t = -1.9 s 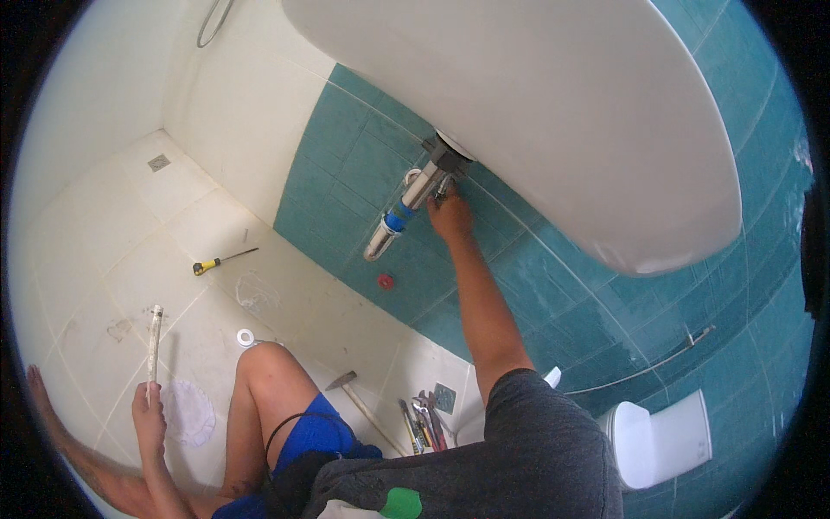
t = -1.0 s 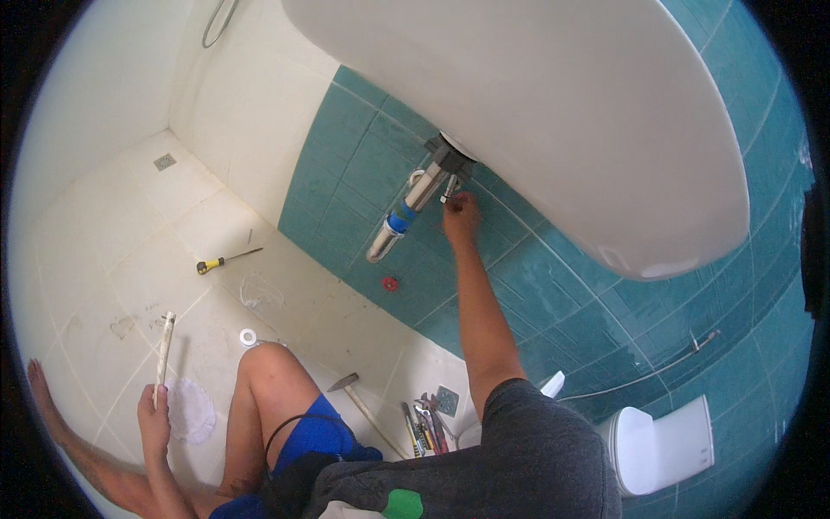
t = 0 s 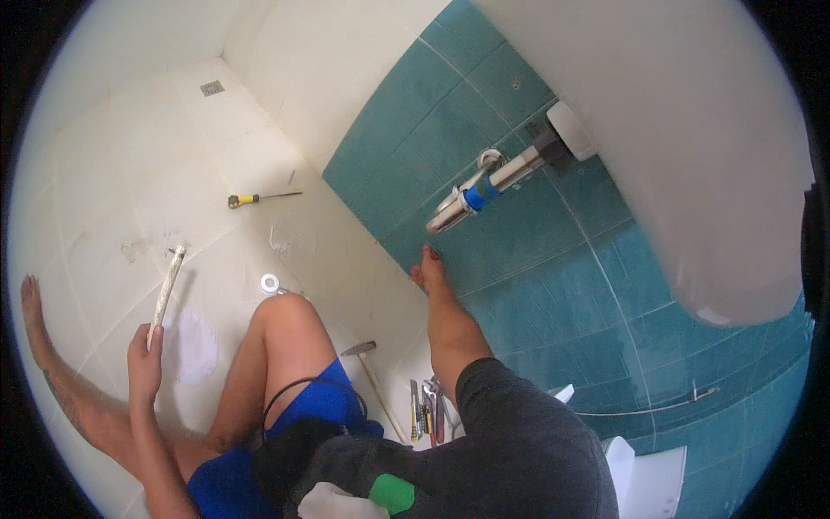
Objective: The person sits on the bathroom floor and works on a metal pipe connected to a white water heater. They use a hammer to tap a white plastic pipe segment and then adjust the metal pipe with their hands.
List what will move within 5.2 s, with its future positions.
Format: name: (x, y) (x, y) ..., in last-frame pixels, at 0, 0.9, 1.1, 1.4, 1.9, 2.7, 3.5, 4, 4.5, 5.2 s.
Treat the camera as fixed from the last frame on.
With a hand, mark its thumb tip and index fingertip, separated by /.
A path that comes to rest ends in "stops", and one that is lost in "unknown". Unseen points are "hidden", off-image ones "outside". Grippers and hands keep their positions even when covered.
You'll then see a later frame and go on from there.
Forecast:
right hand: (423, 245)/(420, 256) (423, 247)/(422, 257) (426, 250)/(429, 261) (422, 253)/(426, 262) (420, 246)/(421, 259) (420, 255)/(421, 261) (421, 255)/(426, 261) (486, 209)/(482, 224) (467, 207)/(454, 226) (422, 249)/(421, 257)

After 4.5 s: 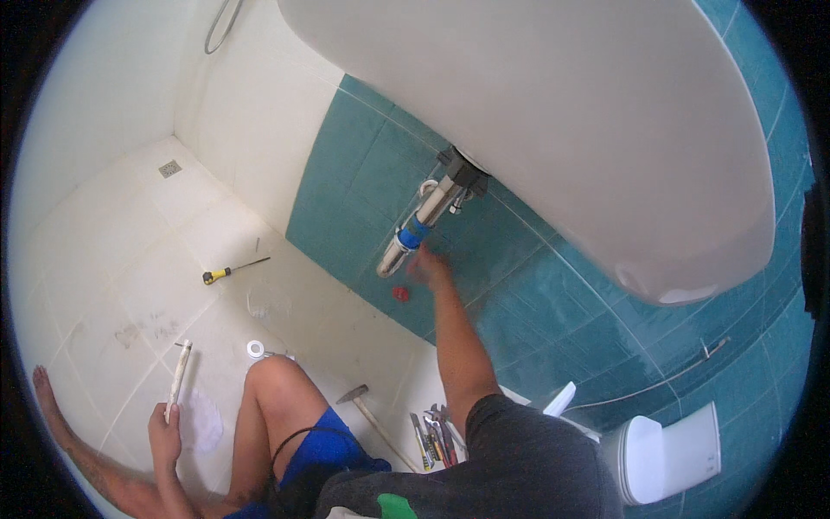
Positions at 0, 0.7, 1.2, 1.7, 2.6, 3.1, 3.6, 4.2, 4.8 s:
right hand: (421, 241)/(414, 261) (392, 289)/(394, 297) (396, 288)/(403, 296) (395, 285)/(398, 297) (454, 206)/(466, 193) (459, 205)/(464, 198) (442, 220)/(436, 231) (398, 270)/(405, 285) (393, 286)/(391, 295)

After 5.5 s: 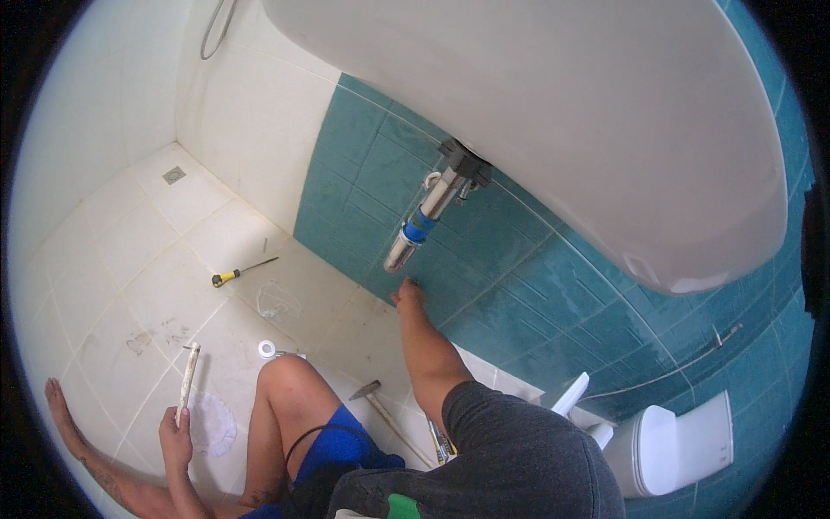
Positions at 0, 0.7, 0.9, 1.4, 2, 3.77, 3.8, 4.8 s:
white plastic pipe segment: (185, 383) (186, 388) (188, 384) (191, 382) (188, 388) (188, 379) (189, 384) (208, 404)
left hand: (182, 411)/(182, 419) (182, 413)/(182, 422) (183, 412)/(183, 420) (184, 413)/(184, 421) (184, 417)/(183, 422) (189, 416)/(186, 417) (191, 415)/(188, 417) (187, 433)/(182, 428)
right hand: (400, 279)/(400, 285) (453, 194)/(464, 185) (455, 197)/(462, 192) (398, 275)/(407, 279) (400, 283)/(403, 298) (419, 279)/(414, 287) (421, 280)/(415, 287) (428, 348)/(431, 339)

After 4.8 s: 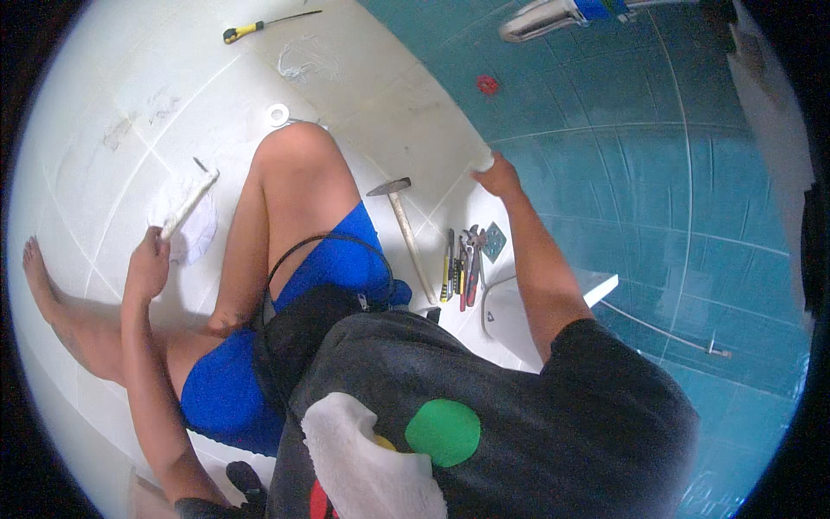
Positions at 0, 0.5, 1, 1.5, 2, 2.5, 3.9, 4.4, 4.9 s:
white plastic pipe segment: (187, 205) (173, 247) stops
chrome angle valve: (305, 132) (305, 132) (310, 127) (241, 153) (295, 101) (600, 81) hidden (587, 17) (589, 14)
left hand: (166, 243)/(162, 237) (156, 240)/(143, 222) (134, 259)/(121, 243) (222, 171)/(220, 146) (268, 141)/(299, 144) (100, 210)/(113, 202) (129, 296)/(127, 279) stops
right hand: (477, 162)/(484, 154) (413, 175)/(415, 165) (327, 137)/(317, 124) (288, 154)/(258, 129) (324, 103)/(294, 95) (594, 78)/(586, 87) (598, 6)/(630, 12) (589, 8)/(619, 2) (593, 7)/(614, 11)

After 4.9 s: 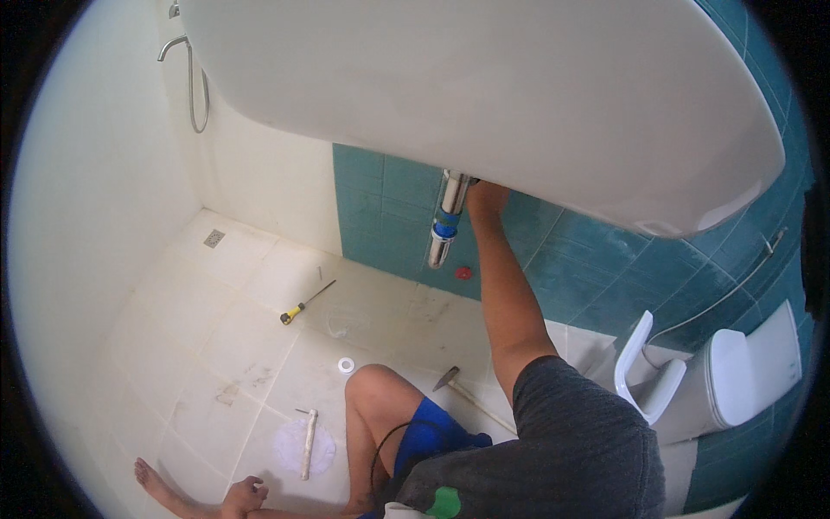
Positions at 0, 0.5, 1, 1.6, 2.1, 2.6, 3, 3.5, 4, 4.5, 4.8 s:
chrome angle valve: (475, 182) (477, 184) (483, 179) (478, 185) (478, 184) (477, 184) (477, 184) (494, 174) (491, 181) (492, 175) (485, 172)
right hand: (477, 168)/(489, 156) (470, 172)/(488, 150) (478, 176)/(495, 162) (480, 170)/(490, 164) (475, 154)/(493, 130) (470, 165)/(485, 148) (486, 167)/(479, 171) (498, 171)/(493, 171) (500, 164)/(491, 166) (502, 152)/(489, 157) (476, 154)/(483, 156)

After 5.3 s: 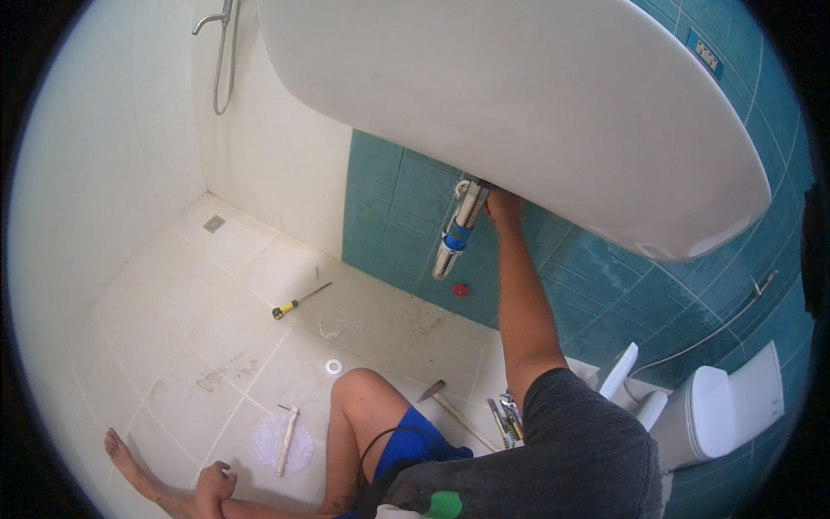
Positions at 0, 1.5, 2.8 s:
right hand: (490, 180)/(496, 178) (478, 177)/(487, 170) (467, 170)/(487, 143)

